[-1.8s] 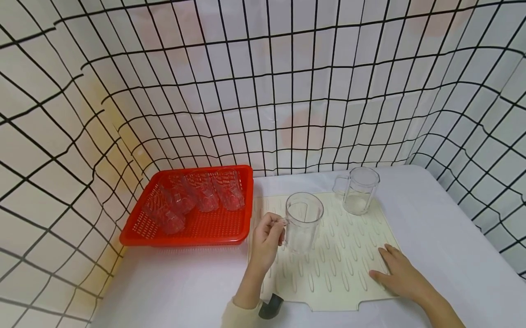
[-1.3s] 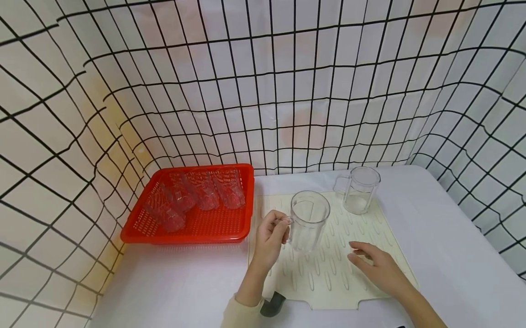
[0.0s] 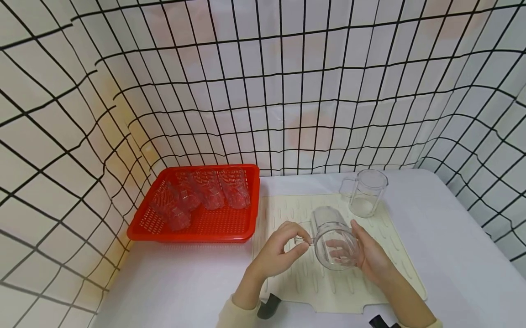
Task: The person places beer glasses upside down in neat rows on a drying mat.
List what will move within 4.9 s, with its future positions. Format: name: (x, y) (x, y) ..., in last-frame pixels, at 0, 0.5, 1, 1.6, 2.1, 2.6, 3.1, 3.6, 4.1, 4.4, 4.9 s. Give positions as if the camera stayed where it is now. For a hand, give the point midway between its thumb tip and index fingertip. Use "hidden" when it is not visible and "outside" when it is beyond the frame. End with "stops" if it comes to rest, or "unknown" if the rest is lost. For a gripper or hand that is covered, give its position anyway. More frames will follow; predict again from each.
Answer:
clear beer mug: (333, 238) (335, 243) (335, 246) (336, 246) (333, 247) (332, 243) (331, 240) (332, 235) (333, 226) (333, 220) (334, 213)
left hand: (313, 242) (315, 253) (314, 256) (296, 223) (304, 225) (305, 225) (306, 222) (309, 214) (310, 206) (311, 200) (314, 196)
right hand: (347, 225) (345, 221) (342, 225) (344, 224) (344, 222) (345, 225) (343, 227) (343, 225) (343, 219) (343, 211) (344, 204)

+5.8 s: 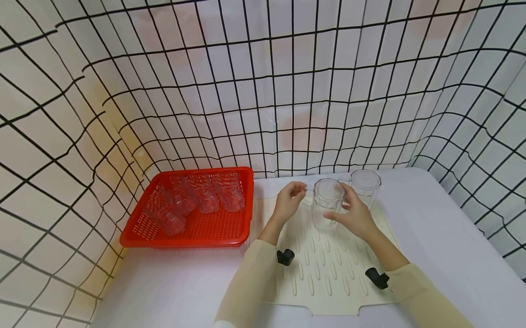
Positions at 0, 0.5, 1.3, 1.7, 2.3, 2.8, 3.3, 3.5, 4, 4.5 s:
clear beer mug: (326, 205) (324, 201) (321, 197) stops
left hand: (309, 189) (308, 185) (308, 184) (306, 183) (303, 187) (295, 197) (291, 213) (289, 219) (279, 226) (258, 228)
right hand: (335, 197) (332, 194) (332, 191) (330, 192) (332, 198) (338, 212) (343, 229) (346, 234) (356, 243) (369, 246)

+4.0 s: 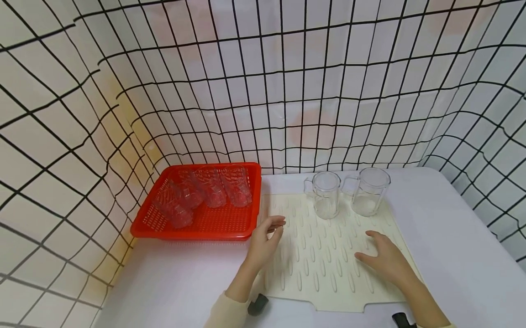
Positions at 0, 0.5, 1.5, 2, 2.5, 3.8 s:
left hand: (286, 222) (265, 223) (176, 209) (179, 208) (185, 211) (173, 213)
right hand: (363, 242) (377, 246) (378, 250) stops

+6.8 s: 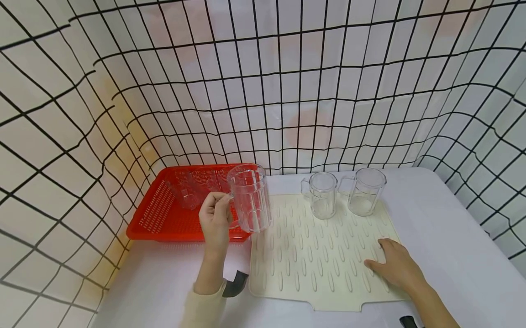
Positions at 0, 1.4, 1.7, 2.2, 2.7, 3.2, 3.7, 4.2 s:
clear beer mug: (251, 199) (309, 214) (314, 219) (316, 225) (322, 228) (334, 230) (337, 246) (334, 251)
left hand: (232, 199) (286, 211) (291, 215) (294, 220) (299, 224) (309, 230) (313, 249) (312, 258)

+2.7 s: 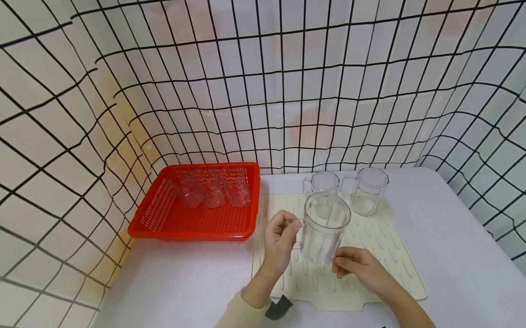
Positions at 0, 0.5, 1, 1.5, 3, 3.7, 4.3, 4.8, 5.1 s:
clear beer mug: (324, 228) (336, 230) (339, 246) (336, 250) (329, 251) (322, 242) (316, 236) (312, 227) (307, 221)
left hand: (301, 223) (311, 230) (315, 249) (314, 258) (302, 227) (298, 220) (295, 211) (293, 203) (291, 197)
right hand: (337, 259) (344, 242) (348, 229) (346, 229) (342, 225) (333, 229) (327, 226) (323, 220) (317, 214)

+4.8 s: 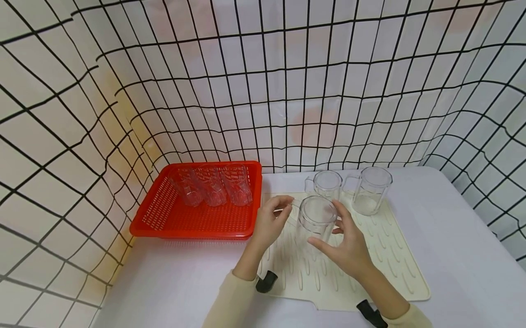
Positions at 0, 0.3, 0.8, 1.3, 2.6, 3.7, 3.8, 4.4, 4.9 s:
clear beer mug: (315, 227) (310, 220) (304, 211) (296, 203) (290, 195) stops
left hand: (295, 203) (293, 196) (289, 189) (283, 181) (278, 174) (275, 174) (274, 174) (276, 186) (280, 200)
right hand: (325, 220) (320, 214) (311, 207) (303, 197) (296, 190) (295, 189) (295, 189) (299, 195) (313, 211)

